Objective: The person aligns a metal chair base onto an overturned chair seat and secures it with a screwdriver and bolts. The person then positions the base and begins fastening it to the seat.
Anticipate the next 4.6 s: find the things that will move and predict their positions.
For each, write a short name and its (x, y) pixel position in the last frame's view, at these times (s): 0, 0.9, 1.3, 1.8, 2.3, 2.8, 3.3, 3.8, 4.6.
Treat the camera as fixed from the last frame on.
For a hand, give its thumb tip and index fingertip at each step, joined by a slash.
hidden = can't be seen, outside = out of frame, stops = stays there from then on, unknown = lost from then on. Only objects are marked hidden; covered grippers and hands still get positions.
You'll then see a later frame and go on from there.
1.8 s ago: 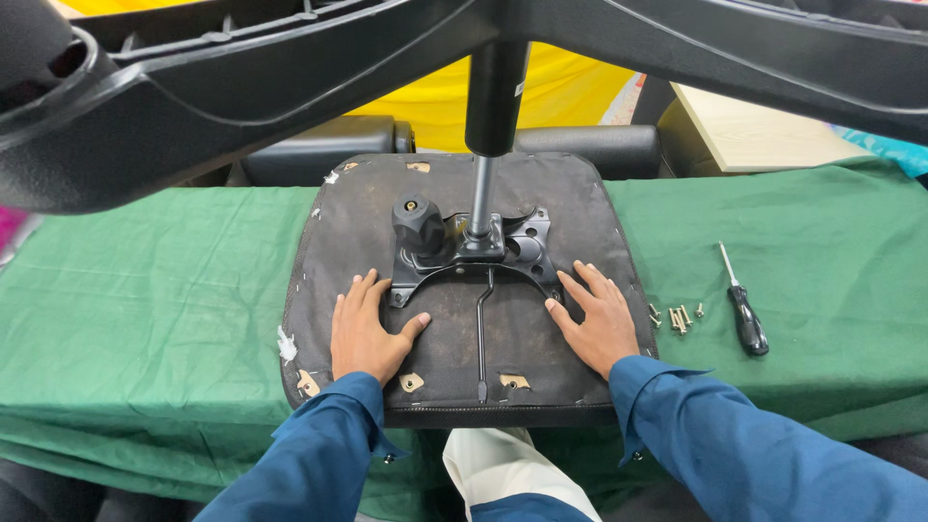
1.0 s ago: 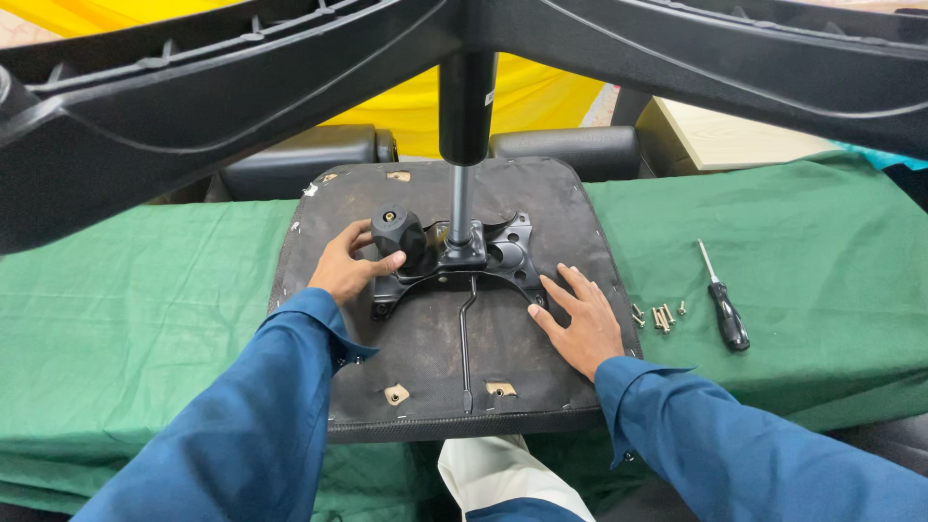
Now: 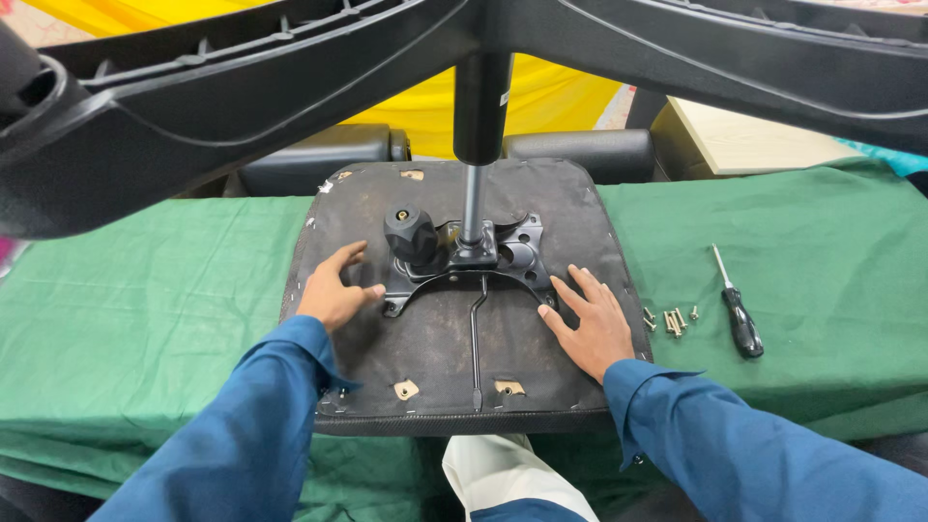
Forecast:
left hand: (381, 296)/(364, 245) (406, 310)/(384, 290) (405, 310)/(384, 290) (405, 314)/(382, 293) (411, 302)/(372, 275) (444, 229)/(386, 203) stops
right hand: (544, 311)/(555, 278) (544, 311)/(555, 278) (543, 312)/(554, 279) (542, 317)/(554, 278) (539, 316)/(557, 284) (544, 307)/(561, 301) (544, 307)/(561, 303) (544, 265)/(552, 257) (539, 259)/(546, 261)

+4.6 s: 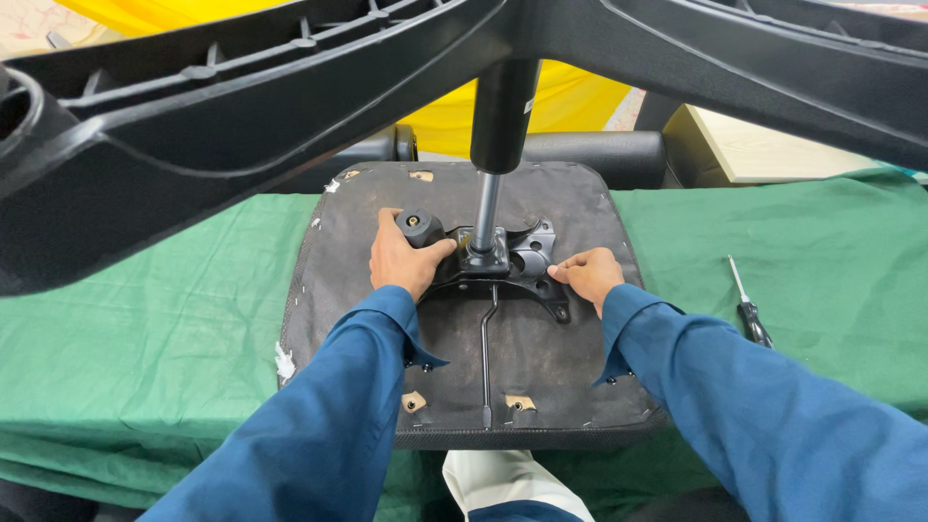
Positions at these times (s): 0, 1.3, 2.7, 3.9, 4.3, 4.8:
left hand: (451, 242)/(402, 214) (452, 244)/(403, 215) (453, 242)/(409, 219) (458, 243)/(410, 215) (456, 242)/(409, 216) (423, 309)/(384, 238)
right hand: (552, 270)/(559, 272) (553, 274)/(560, 252) (560, 281)/(556, 259) (564, 264)/(554, 224) (560, 261)/(551, 228) (562, 312)/(577, 282)

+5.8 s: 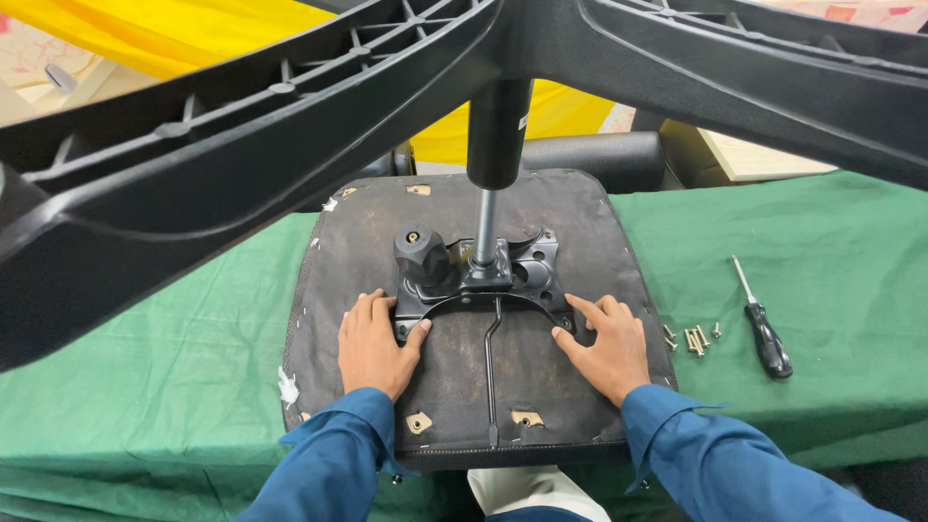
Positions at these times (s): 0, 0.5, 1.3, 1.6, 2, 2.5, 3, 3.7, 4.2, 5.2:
chair base with metal mounting plate: (497, 135) (496, 142) (498, 155) (495, 151) (498, 142) (512, 122) (531, 115) (544, 110) stops
left hand: (424, 324)/(388, 299) (423, 323)/(389, 301) (424, 325)/(392, 305) (423, 324)/(391, 304) (421, 327)/(389, 304) (418, 335)/(393, 309) (415, 338)/(390, 313) (415, 341)/(390, 315) stops
right hand: (556, 334)/(567, 299) (554, 334)/(567, 298) (555, 334)/(566, 298) (555, 334)/(567, 298) (556, 338)/(566, 300) (567, 329)/(578, 293) (572, 328)/(585, 289) (584, 324)/(598, 285) (586, 323)/(595, 286) (474, 236)/(490, 223)

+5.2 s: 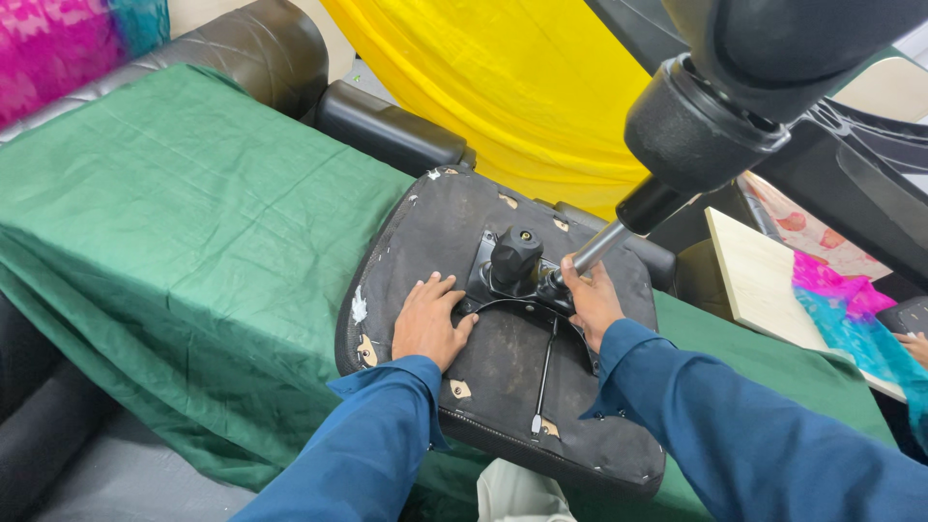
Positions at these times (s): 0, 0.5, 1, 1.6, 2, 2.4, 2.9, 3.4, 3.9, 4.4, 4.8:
chair base with metal mounting plate: (657, 199) (655, 201) (652, 197) (658, 199) (655, 194) (650, 197) (651, 192) (636, 185) (636, 185) (646, 196) (654, 197)
right hand: (564, 262)/(569, 259) (563, 261)/(574, 254) (561, 259)/(573, 254) (562, 260)/(575, 255) (563, 260)/(561, 256) (562, 258)/(567, 252) (577, 288)/(588, 267) (613, 369)/(625, 344) (590, 373)/(610, 352) stops

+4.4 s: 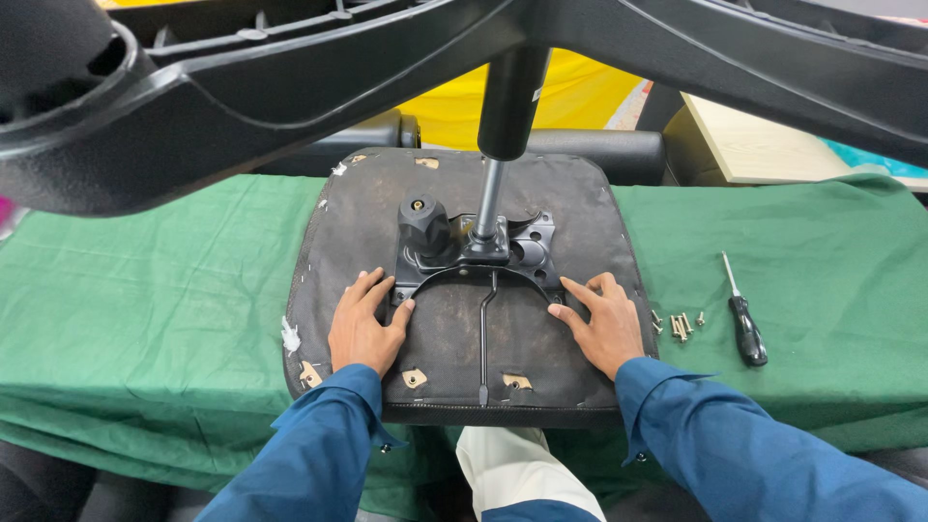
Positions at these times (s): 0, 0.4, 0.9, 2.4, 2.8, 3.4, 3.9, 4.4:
metal bolt: hidden hidden hidden (667, 322) (676, 305) (563, 295) (553, 297) (552, 294)
right hand: (553, 309)/(565, 280) (555, 306)/(564, 278) (552, 307)/(565, 276) (662, 334)/(674, 325) (677, 310)/(684, 312) (572, 291)/(570, 279) (556, 295)/(554, 281) (622, 283)/(630, 266)

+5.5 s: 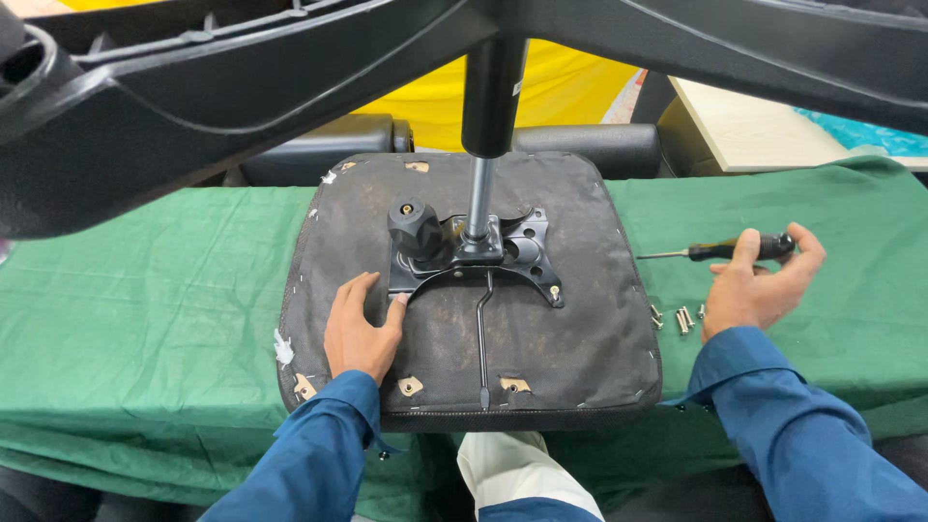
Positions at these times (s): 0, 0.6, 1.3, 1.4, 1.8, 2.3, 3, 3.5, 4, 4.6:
black-handled screwdriver: (721, 251) (625, 256) (614, 234) (611, 234) (603, 238) (588, 252) (595, 254) stops
left hand: (402, 297)/(377, 276) (550, 304)/(545, 284) (556, 303)/(552, 293) (556, 303)/(551, 294) (554, 304)/(550, 295) (520, 274)/(517, 268) (459, 330)/(446, 286) (459, 330)/(448, 295) stops
right hand: (748, 238)/(792, 230) (628, 233)/(663, 193) (604, 223)/(655, 172) (601, 225)/(648, 174) (589, 231)/(637, 176) (579, 238)/(597, 186) (593, 222)/(608, 183) (588, 210)/(600, 175) (602, 204)/(616, 174) (601, 210)/(612, 180)

